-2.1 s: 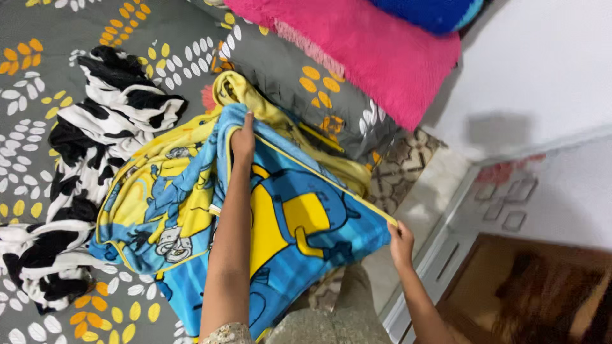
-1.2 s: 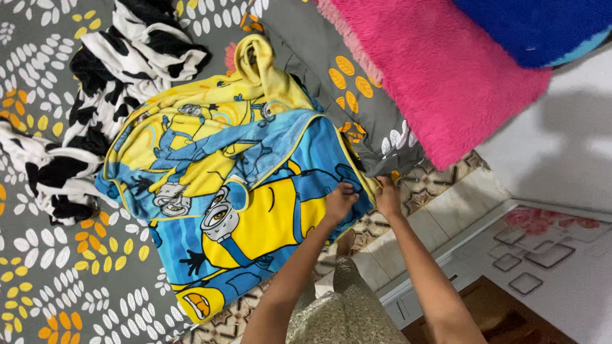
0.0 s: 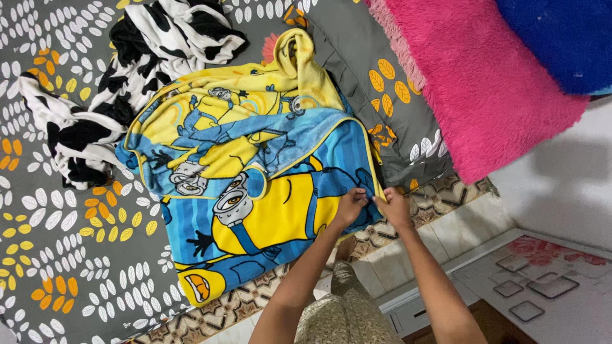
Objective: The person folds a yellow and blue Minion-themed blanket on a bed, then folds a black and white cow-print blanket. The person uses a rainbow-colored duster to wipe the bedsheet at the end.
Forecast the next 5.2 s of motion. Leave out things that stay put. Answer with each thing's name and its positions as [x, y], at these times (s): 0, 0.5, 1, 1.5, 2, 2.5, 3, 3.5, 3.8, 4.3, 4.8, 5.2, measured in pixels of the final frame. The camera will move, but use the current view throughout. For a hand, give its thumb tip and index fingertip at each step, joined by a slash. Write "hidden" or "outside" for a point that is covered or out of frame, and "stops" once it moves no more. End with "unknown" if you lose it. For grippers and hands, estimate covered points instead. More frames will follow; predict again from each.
yellow and blue Minion blanket: [253, 167] [248, 173] [239, 175] [239, 179] [220, 176] [228, 171] [204, 152] [212, 142] [191, 127] [164, 118] [158, 122] [172, 126]
left hand: [366, 200]/[364, 191] [364, 197]/[364, 188] [358, 187]/[339, 170] [299, 164]/[293, 157] [253, 194]/[233, 183] [227, 169]/[224, 166] [194, 105]/[187, 91] [199, 89]/[191, 77] [182, 72]/[179, 64] [183, 33]/[180, 23] [196, 42]/[193, 32] [211, 54]/[196, 35]
right hand: [375, 198]/[383, 195] [371, 197]/[378, 193] [354, 222]/[357, 212] [330, 243]/[326, 233] [267, 194]/[266, 187] [275, 148]/[275, 131] [293, 102]/[291, 91] [273, 85]/[275, 85] [250, 28]/[259, 36] [207, 12]/[214, 23] [186, 28]/[188, 13] [214, 60]/[221, 56]

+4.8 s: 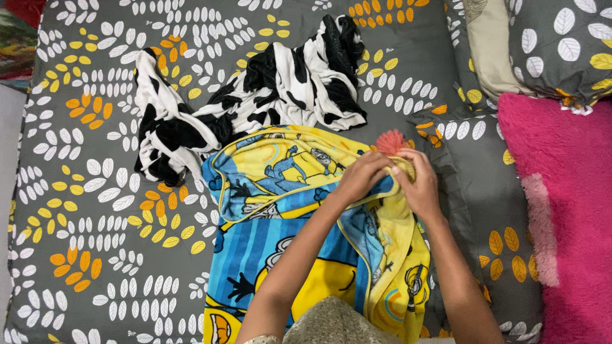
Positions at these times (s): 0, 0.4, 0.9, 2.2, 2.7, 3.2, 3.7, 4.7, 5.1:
yellow and blue Minion blanket: [316, 229] [314, 225] [321, 224] [331, 201] [331, 193] [326, 184] [341, 185] [326, 217] [313, 226]
left hand: [388, 173]/[391, 164] [392, 184]/[385, 160] [357, 192]/[363, 171] [227, 168]/[221, 169] [186, 104]/[179, 102] [155, 87]/[157, 84] [266, 117]/[254, 102] [406, 136]/[403, 139] [395, 259]/[383, 240]
right hand: [393, 166]/[403, 153] [387, 185]/[393, 182] [467, 157]/[469, 158] [453, 122]/[453, 119] [501, 106]/[505, 104] [507, 105]/[513, 101] [499, 106]/[506, 98] [372, 264]/[389, 262] [379, 282]/[388, 276]

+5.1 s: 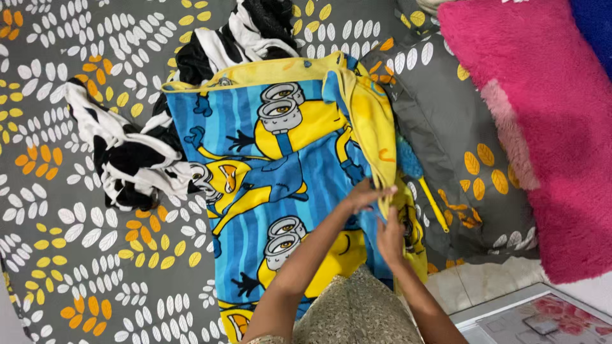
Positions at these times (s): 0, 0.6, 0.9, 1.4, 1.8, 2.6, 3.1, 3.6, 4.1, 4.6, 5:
yellow and blue Minion blanket: [301, 186] [298, 208] [293, 206] [303, 206] [308, 213] [298, 277] outside outside outside outside outside
left hand: [388, 192]/[373, 179] [331, 208]/[333, 201] [327, 232]/[328, 224] [245, 271]/[211, 271] [262, 279]/[251, 278] outside outside outside outside outside outside
right hand: [378, 217]/[385, 209] [356, 263]/[363, 254] [369, 265]/[370, 262] [399, 259]/[407, 248] [402, 240]/[406, 230] outside/[344, 328] outside outside [400, 340]/[399, 322] outside/[438, 337] outside

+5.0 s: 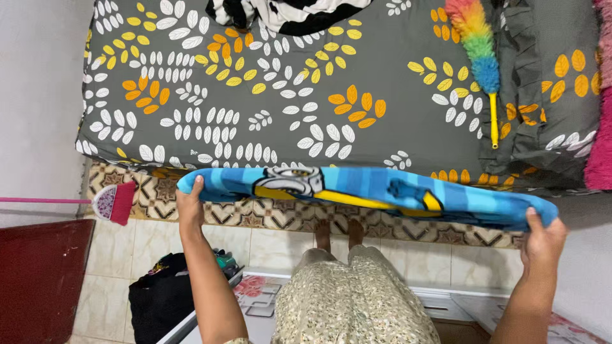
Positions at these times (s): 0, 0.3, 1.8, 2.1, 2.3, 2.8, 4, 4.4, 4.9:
yellow and blue Minion blanket: [363, 194] [369, 202] [335, 145] [347, 61] [355, 58] [342, 88] [350, 105] [357, 119] [346, 108]
left hand: [199, 179]/[200, 175] [156, 180]/[159, 176] [52, 111]/[63, 102] outside outside [226, 41]/[217, 33] [244, 90]/[237, 93] [250, 133]/[242, 138] [240, 166]/[238, 172]
right hand: [529, 210]/[533, 204] [588, 220]/[591, 214] unknown

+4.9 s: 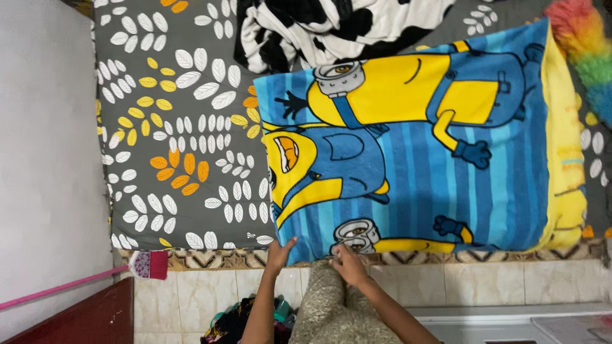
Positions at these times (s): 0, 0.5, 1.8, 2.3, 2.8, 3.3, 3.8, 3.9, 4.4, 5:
yellow and blue Minion blanket: [416, 153] [427, 167] [582, 230] [607, 198] [594, 180] [551, 177] [550, 187] [557, 208] [567, 322] [602, 327]
left hand: [297, 239]/[294, 241] [309, 246]/[309, 248] [580, 74]/[559, 66] outside [605, 190]/outside [463, 158]/[436, 157] [487, 211]/[468, 203] [480, 230]/[464, 219] [442, 295]/[442, 252] [543, 114]/[540, 122]
right hand: [329, 261]/[335, 251] [319, 268]/[324, 258] outside outside outside outside outside outside outside outside

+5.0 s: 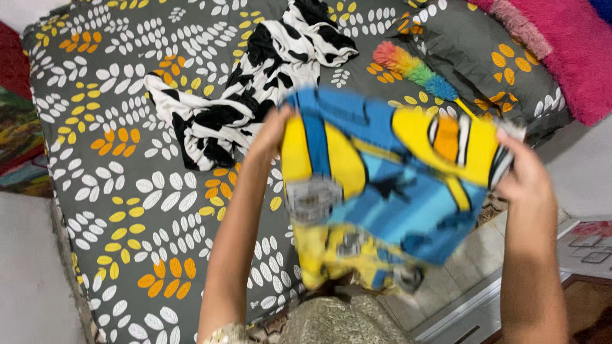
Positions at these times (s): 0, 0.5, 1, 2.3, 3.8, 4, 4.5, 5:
yellow and blue Minion blanket: [387, 182] [387, 74] [354, 176] [361, 187] [346, 211] [342, 241] [343, 221] [339, 196]
left hand: [295, 109]/[302, 113] [271, 73]/[264, 68] [299, 220]/[294, 215] [345, 245]/[342, 219] [273, 256]/[286, 244] [267, 291]/[272, 277] [273, 225]/[275, 228] [276, 184]/[279, 192]
right hand: [499, 133]/[487, 124] [507, 73]/[477, 60] [406, 209]/[403, 211] [352, 239]/[355, 219] [385, 273]/[381, 258] [384, 297]/[379, 283] [386, 215]/[388, 206] [372, 159]/[373, 145]

